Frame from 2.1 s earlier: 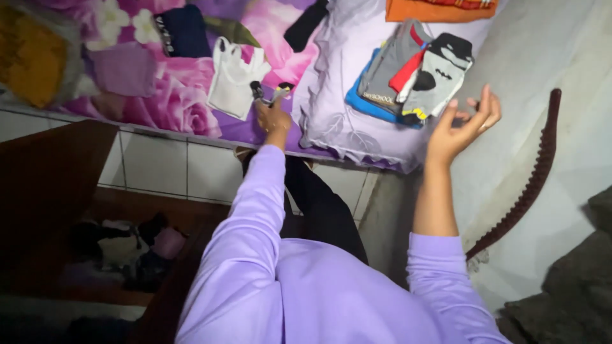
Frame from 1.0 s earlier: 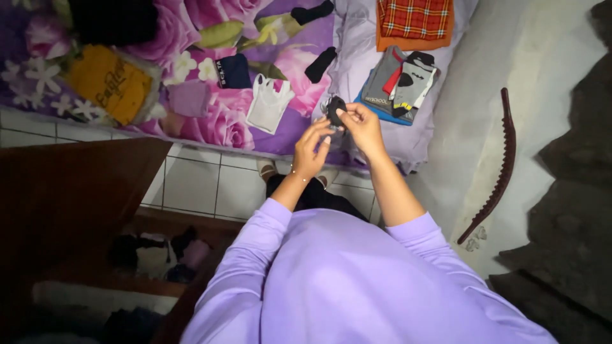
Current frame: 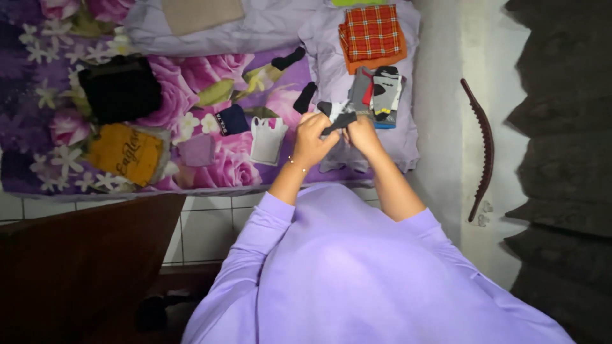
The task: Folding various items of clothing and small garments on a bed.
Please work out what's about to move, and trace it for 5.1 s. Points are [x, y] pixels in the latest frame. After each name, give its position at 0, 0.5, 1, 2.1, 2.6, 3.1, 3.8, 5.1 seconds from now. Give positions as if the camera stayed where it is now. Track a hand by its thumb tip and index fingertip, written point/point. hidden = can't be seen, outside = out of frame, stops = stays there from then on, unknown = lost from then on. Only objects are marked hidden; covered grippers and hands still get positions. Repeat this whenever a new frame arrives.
grey Batman sock with black cuff and yellow toe: [338, 117] [333, 93] [328, 90] [325, 104] [293, 124] [270, 108] [278, 109] [299, 134]
left hand: [334, 129]/[326, 127] [325, 122]/[317, 124] [331, 129]/[324, 128] [321, 133]/[315, 122] [277, 109]/[282, 111] [255, 100]/[260, 97] [228, 91]/[232, 93] [309, 131]/[299, 133]
right hand: [344, 118]/[350, 132] [336, 92]/[331, 89] [330, 83]/[328, 74] [304, 91]/[304, 88] [290, 126]/[283, 125] [290, 121]/[285, 121] [320, 113]/[326, 102] [303, 138]/[305, 133]

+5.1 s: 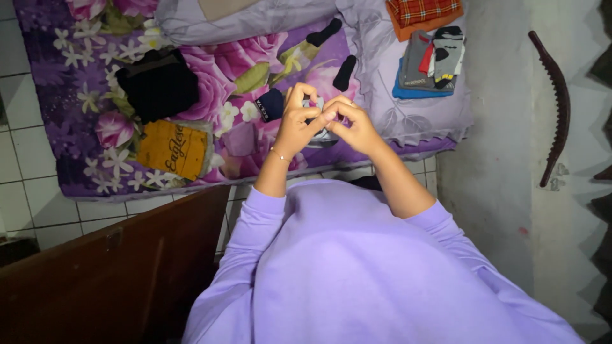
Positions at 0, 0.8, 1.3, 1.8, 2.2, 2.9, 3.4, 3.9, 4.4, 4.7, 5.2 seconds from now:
grey Batman sock with black cuff and yellow toe: [320, 119] [383, 115] [411, 117] [444, 105] [479, 86] [484, 94] [454, 62] [464, 51] [483, 50] [465, 54] [444, 48]
grey Batman sock with black cuff and yellow toe: [446, 55] [446, 55] [446, 55] [446, 55] [446, 55] [446, 55] [446, 55] [465, 47] [482, 52] [464, 55] hidden
left hand: [332, 116]/[321, 119] [368, 139]/[359, 118] [372, 113]/[374, 105] [396, 103]/[400, 104] [442, 104]/[428, 92] [474, 88]/[471, 78] [445, 62]/[429, 52] [462, 48]/[451, 60] [470, 62]/[456, 61] [441, 69]/[435, 70] [411, 88]/[402, 86]
right hand: [325, 124]/[327, 118] [412, 104]/[420, 107] [453, 117]/[457, 91] [482, 91]/[478, 90] [515, 61]/[529, 46] [492, 81]/[487, 70] [459, 57]/[468, 51] [474, 48]/[478, 55] [488, 66]/[488, 48] [461, 82]/[454, 57] [439, 81]/[445, 63]

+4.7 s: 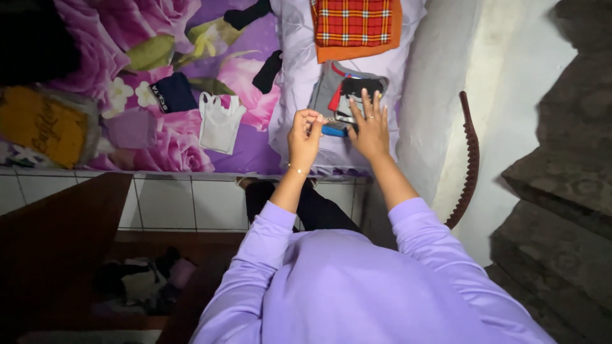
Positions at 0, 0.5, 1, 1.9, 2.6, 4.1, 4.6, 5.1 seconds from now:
grey Batman sock with black cuff and yellow toe: [361, 97] outside stops
dark grey ankle sock: [268, 72] [268, 72] [268, 72] [237, 0] [163, 104] [132, 110] [144, 63] [168, 52]
dark grey ankle sock: [247, 14] [247, 14] [247, 14] outside [170, 105] [173, 115] [125, 104] [137, 92]
left hand: [321, 117]/[316, 115] [290, 128]/[283, 122] [211, 140]/[206, 137] [171, 134]/[169, 133] [126, 108]/[109, 98] [126, 105]/[134, 102] [159, 122]/[145, 107] [171, 141]/[163, 135]
right hand: [351, 127]/[347, 100] [318, 128]/[324, 112] [249, 93]/[248, 90] [213, 12]/outside [171, 96]/[164, 93] [139, 132]/[126, 127] [182, 88]/[183, 107] [183, 66]/[155, 42]

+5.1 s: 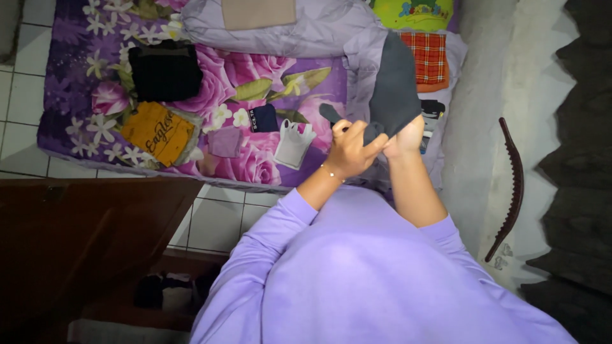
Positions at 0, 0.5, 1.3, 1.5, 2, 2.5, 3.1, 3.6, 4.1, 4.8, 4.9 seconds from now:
dark grey ankle sock: [394, 88] [403, 98] [423, 119] [423, 120] [412, 127] [402, 140] [342, 143] [358, 122] [415, 117] [423, 145] [423, 146]
dark grey ankle sock: [335, 117] [353, 127] [367, 132] [363, 124] [362, 126] [360, 127] [310, 119] [312, 128] [314, 130] [374, 147] [373, 148]
left hand: [379, 142]/[386, 134] [400, 163]/[403, 158] [352, 124]/[354, 86] [353, 122]/[344, 75] [370, 125]/[341, 91] [369, 119]/[361, 99] [307, 94]/[307, 89] [302, 111]/[309, 101] [310, 119]/[320, 105] [399, 156]/[393, 134] [397, 156]/[389, 139]
right hand: [408, 95]/[395, 80] [387, 90]/[397, 65] [387, 114]/[403, 73] [405, 96]/[408, 77] [379, 110]/[377, 100] [368, 126]/[356, 111] [398, 172]/[385, 173] [398, 133]/[388, 118] [427, 113]/[447, 96] [431, 140]/[446, 137] [431, 142]/[447, 138]

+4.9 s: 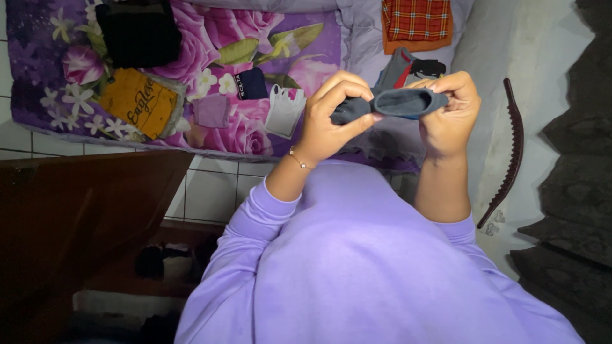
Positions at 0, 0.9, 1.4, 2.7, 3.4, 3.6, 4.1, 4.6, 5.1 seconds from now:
dark grey ankle sock: [406, 103] [392, 106] [391, 107] [358, 106] [362, 83] [337, 87] [323, 107] [333, 107] [331, 110]
dark grey ankle sock: [350, 111] [342, 103] [341, 105] [327, 97] [329, 96] [307, 95] [300, 104] [307, 105] [306, 109]
left hand: [378, 117]/[367, 99] [368, 100]/[361, 94] [365, 100]/[366, 92] [343, 84]/[338, 90] [350, 93]/[340, 87] [321, 82]/[316, 85] [322, 85]/[318, 74] [333, 93]/[318, 91] [323, 89]/[315, 100]
right hand: [417, 97]/[435, 91] [428, 87]/[427, 59] [436, 82]/[391, 57] [357, 114]/[379, 102] [373, 69]/[385, 72] [350, 103]/[366, 97] [313, 154]/[311, 147] [339, 119]/[359, 114] [339, 142]/[348, 139]

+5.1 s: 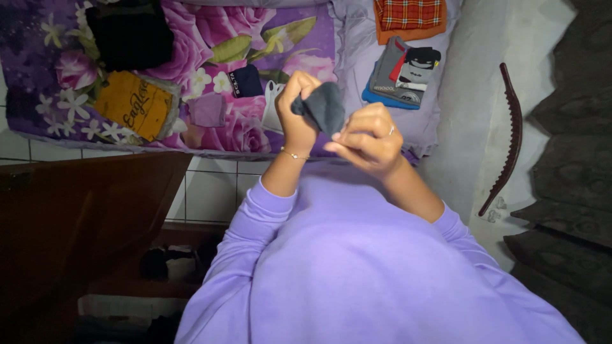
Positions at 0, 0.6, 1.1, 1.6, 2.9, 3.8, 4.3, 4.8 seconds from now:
dark grey ankle sock: [325, 107] [328, 111] [338, 92] [363, 81] [337, 103] [342, 104] [317, 77] [340, 76]
dark grey ankle sock: [299, 107] [285, 94] [303, 126] [286, 129] [317, 107] [312, 98] [280, 118] [267, 90]
left hand: [317, 86]/[309, 97] [339, 99]/[319, 102] [316, 85]/[309, 88] [306, 98]/[298, 94] [336, 92]/[336, 89] [338, 100]/[325, 91] [268, 63]/[269, 64] [284, 72]/[275, 75]
right hand: [334, 139]/[343, 137] [341, 114]/[348, 104] [403, 70]/[401, 76] [442, 53]/[432, 54] [365, 77]/[365, 81] [345, 100]/[344, 92] [375, 89]/[383, 65] [411, 63]/[419, 52]

